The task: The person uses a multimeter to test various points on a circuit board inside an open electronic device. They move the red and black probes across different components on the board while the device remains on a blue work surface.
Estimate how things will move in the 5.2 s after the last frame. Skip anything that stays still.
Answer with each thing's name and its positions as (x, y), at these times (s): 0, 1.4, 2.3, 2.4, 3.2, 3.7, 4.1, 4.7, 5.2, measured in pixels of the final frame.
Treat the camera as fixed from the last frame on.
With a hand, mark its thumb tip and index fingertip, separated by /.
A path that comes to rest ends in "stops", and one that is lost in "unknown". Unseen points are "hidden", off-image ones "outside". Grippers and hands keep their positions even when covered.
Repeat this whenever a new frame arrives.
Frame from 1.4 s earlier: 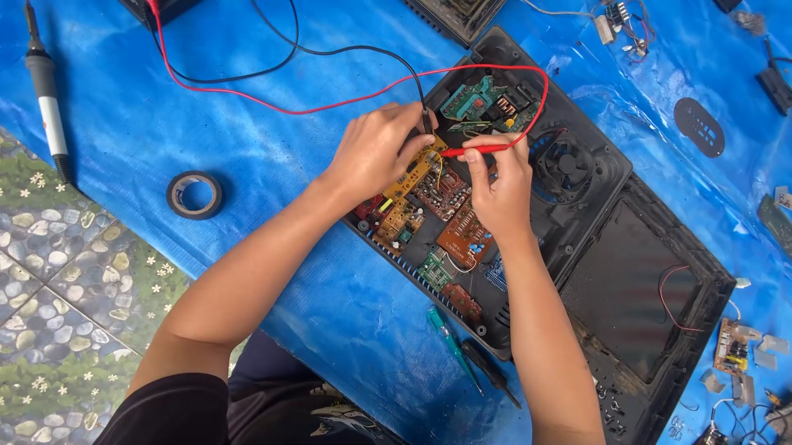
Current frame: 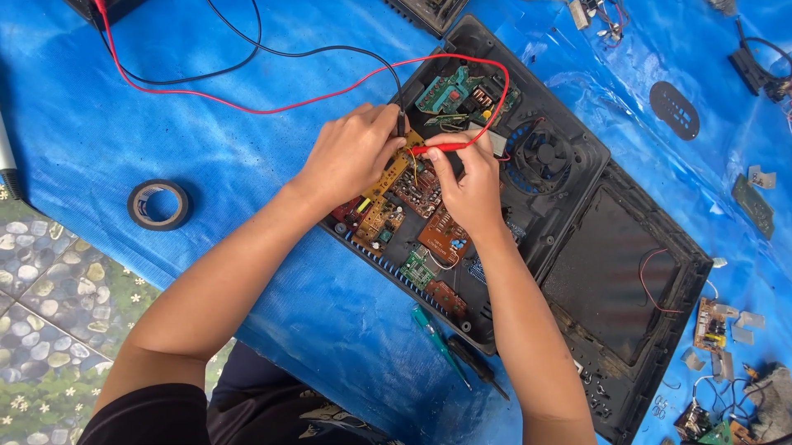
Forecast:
red multimeter probe: (439, 147) (453, 163) (451, 161) (451, 161) (449, 162) (431, 184) (435, 186) (418, 214) (427, 193)
black multimeter probe: (402, 129) (421, 170) (419, 166) (419, 167) (417, 164) (410, 163) stops
left hand: (396, 138)/(397, 127) (419, 183)/(425, 163) (414, 179)/(429, 150) (414, 180)/(428, 149) (414, 179)/(425, 145) (409, 180)/(424, 145) (408, 177)/(415, 162) (407, 177)/(418, 151) (409, 175)/(414, 159)
right hand: (432, 148)/(427, 143) (455, 153)/(449, 163) (450, 154)/(446, 161) (450, 155)/(445, 162) (450, 155)/(445, 166) (421, 186)/(413, 187) (428, 178)/(424, 186) (412, 207)/(408, 217) (426, 188)/(417, 194)

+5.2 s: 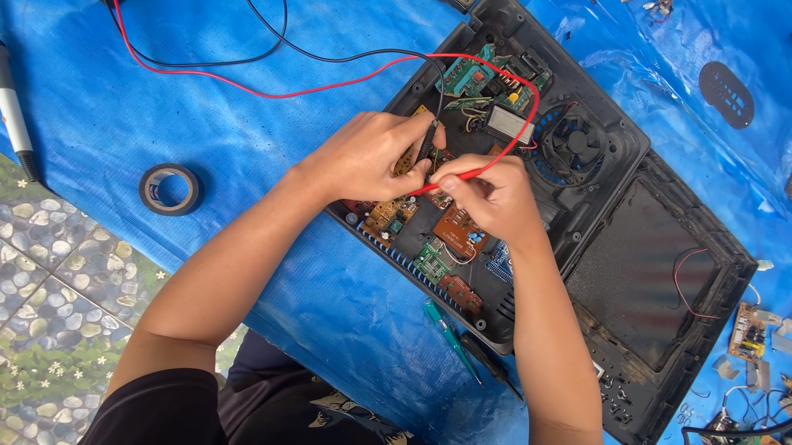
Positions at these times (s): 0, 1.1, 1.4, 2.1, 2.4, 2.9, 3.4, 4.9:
red multimeter probe: (443, 183) (439, 185) (433, 186) (428, 190) (424, 188) (445, 203) (439, 207) (443, 185)
black multimeter probe: (426, 145) (425, 142) (424, 139) (424, 137) (422, 130) (421, 128) (420, 129) (417, 157)
left hand: (424, 163)/(430, 146) (424, 159)/(427, 145) (421, 156)/(425, 142) (420, 157)/(425, 140) (421, 148)/(424, 129) (421, 145)/(428, 129) (422, 145)/(424, 131) (419, 178)/(410, 168)
right hand: (442, 178)/(432, 184) (430, 183)/(420, 181) (426, 186)/(418, 187) (424, 188)/(416, 192) (421, 190)/(413, 193) (438, 194)/(437, 210) (433, 199)/(427, 215) (435, 179)/(426, 189)

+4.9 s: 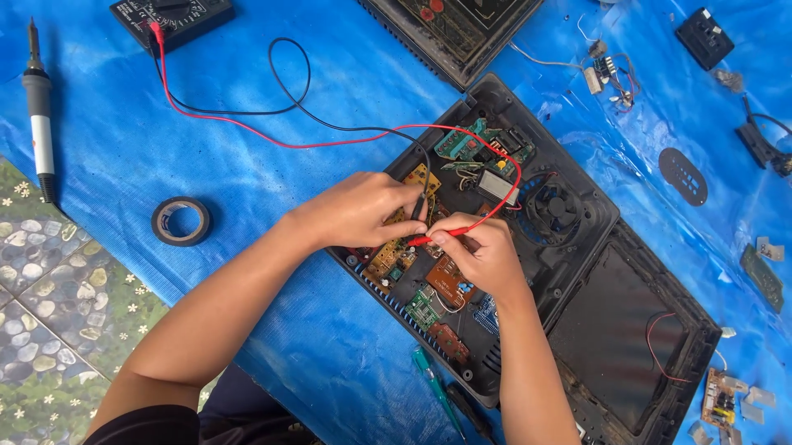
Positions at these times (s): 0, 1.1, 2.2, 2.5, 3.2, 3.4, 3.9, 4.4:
red multimeter probe: (441, 236) (433, 235) (396, 256) (395, 254) (428, 270) stops
black multimeter probe: (418, 209) (416, 215) (377, 223) (379, 219) (396, 248) (404, 253) stops
left hand: (420, 228)/(411, 219) (418, 234)/(418, 216) (379, 239)/(365, 238) (378, 236)/(368, 234) (402, 270)/(388, 267) (404, 276)/(394, 268) (417, 276)/(405, 268) (413, 270)/(400, 264)
right hand: (434, 230)/(425, 238) (427, 228)/(420, 233) (394, 250)/(388, 255) (393, 248)/(388, 252) (431, 256)/(421, 265) (441, 257)/(425, 269) (436, 253)/(422, 268) (434, 252)/(421, 269)

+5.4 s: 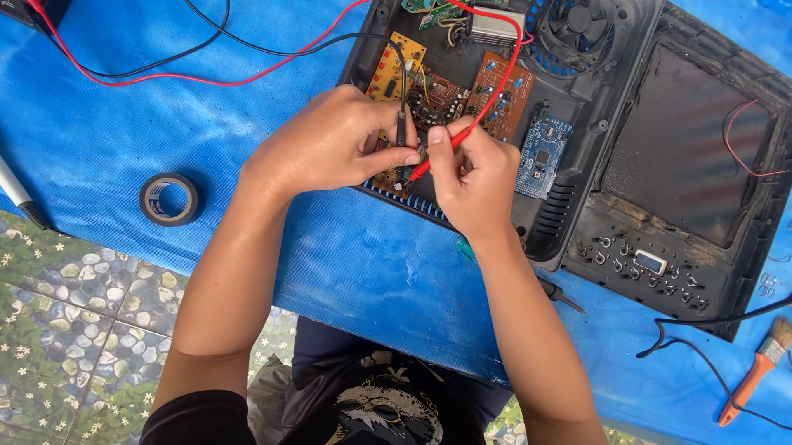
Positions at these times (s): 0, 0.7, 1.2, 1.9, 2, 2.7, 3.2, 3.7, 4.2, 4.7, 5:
red multimeter probe: (439, 153) (512, 159) (490, 150) (508, 165) (498, 166) (493, 163) (493, 167) (495, 166) (492, 168) (495, 162) (497, 163)
black multimeter probe: (401, 136) (462, 181) (457, 165) (463, 179) (464, 180) stops
left hand: (411, 153)/(403, 149) (477, 197)/(467, 179) (476, 176)/(468, 169) (480, 189)/(471, 183) (479, 189)/(472, 182) (479, 190)/(470, 182) (481, 194)/(476, 193) (473, 192)/(475, 193) (481, 192)/(474, 190) (481, 195)/(470, 190) (481, 197)/(467, 191)
right hand: (441, 129)/(431, 152) (506, 134)/(504, 161) (491, 129)/(484, 151) (497, 135)/(502, 163) (492, 140)/(491, 165) (485, 144)/(483, 167) (486, 151)/(487, 174) (483, 154)/(490, 174) (480, 150)/(486, 170) (496, 141)/(488, 155) (501, 140)/(491, 154)

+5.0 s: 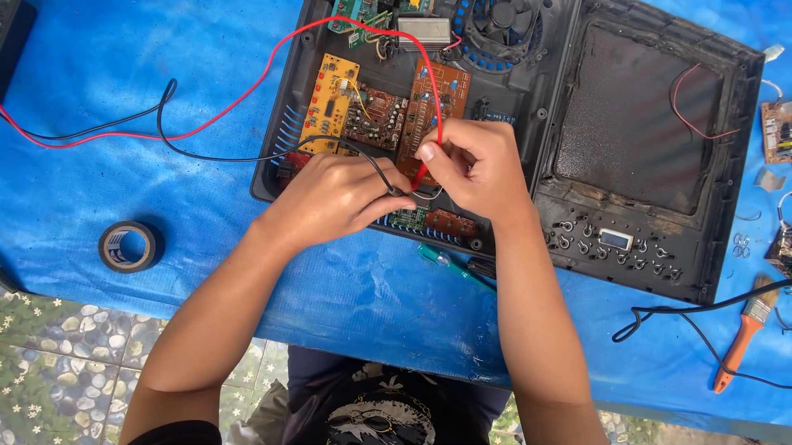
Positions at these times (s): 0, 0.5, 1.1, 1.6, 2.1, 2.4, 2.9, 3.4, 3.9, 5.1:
red multimeter probe: (427, 164) (428, 167) (423, 172) (422, 172) (421, 174) (421, 173) (421, 172) (420, 173) stops
right hand: (426, 142)/(421, 157) (426, 139)/(421, 154) (419, 148)/(417, 163) (418, 152)/(416, 162) (414, 155)/(414, 165) (414, 155)/(414, 165) (417, 151)/(410, 161) (417, 153)/(410, 162) (414, 152)/(415, 164) (405, 161)/(416, 173)

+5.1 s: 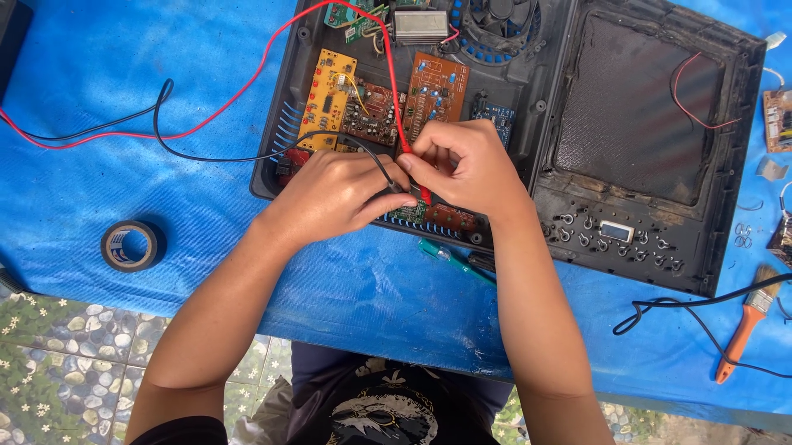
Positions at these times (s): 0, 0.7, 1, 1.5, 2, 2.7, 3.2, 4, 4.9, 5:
red multimeter probe: (416, 173) (417, 157) (420, 156) (414, 177) (462, 175) (425, 182) (520, 216) (474, 209) (488, 223) (490, 224)
black multimeter probe: (396, 188) (393, 195) (392, 193) (379, 173) (387, 183) (374, 200) (395, 175) (351, 159) (347, 157) (345, 156)
left hand: (413, 196)/(403, 190) (415, 199)/(398, 193) (411, 202)/(383, 192) (371, 183)/(393, 166) (397, 181)/(403, 166) (390, 195)/(403, 172) (387, 241)/(399, 194) (374, 228)/(379, 206) (381, 245)/(370, 214) (380, 244)/(366, 215)
right hand: (404, 157)/(416, 168) (408, 138)/(414, 155) (415, 146)/(409, 147) (407, 159)/(395, 138) (464, 152)/(447, 141) (432, 249)/(421, 241) (478, 262)/(484, 252) (447, 270)/(453, 255) (471, 265)/(479, 260) (465, 264)/(474, 262)

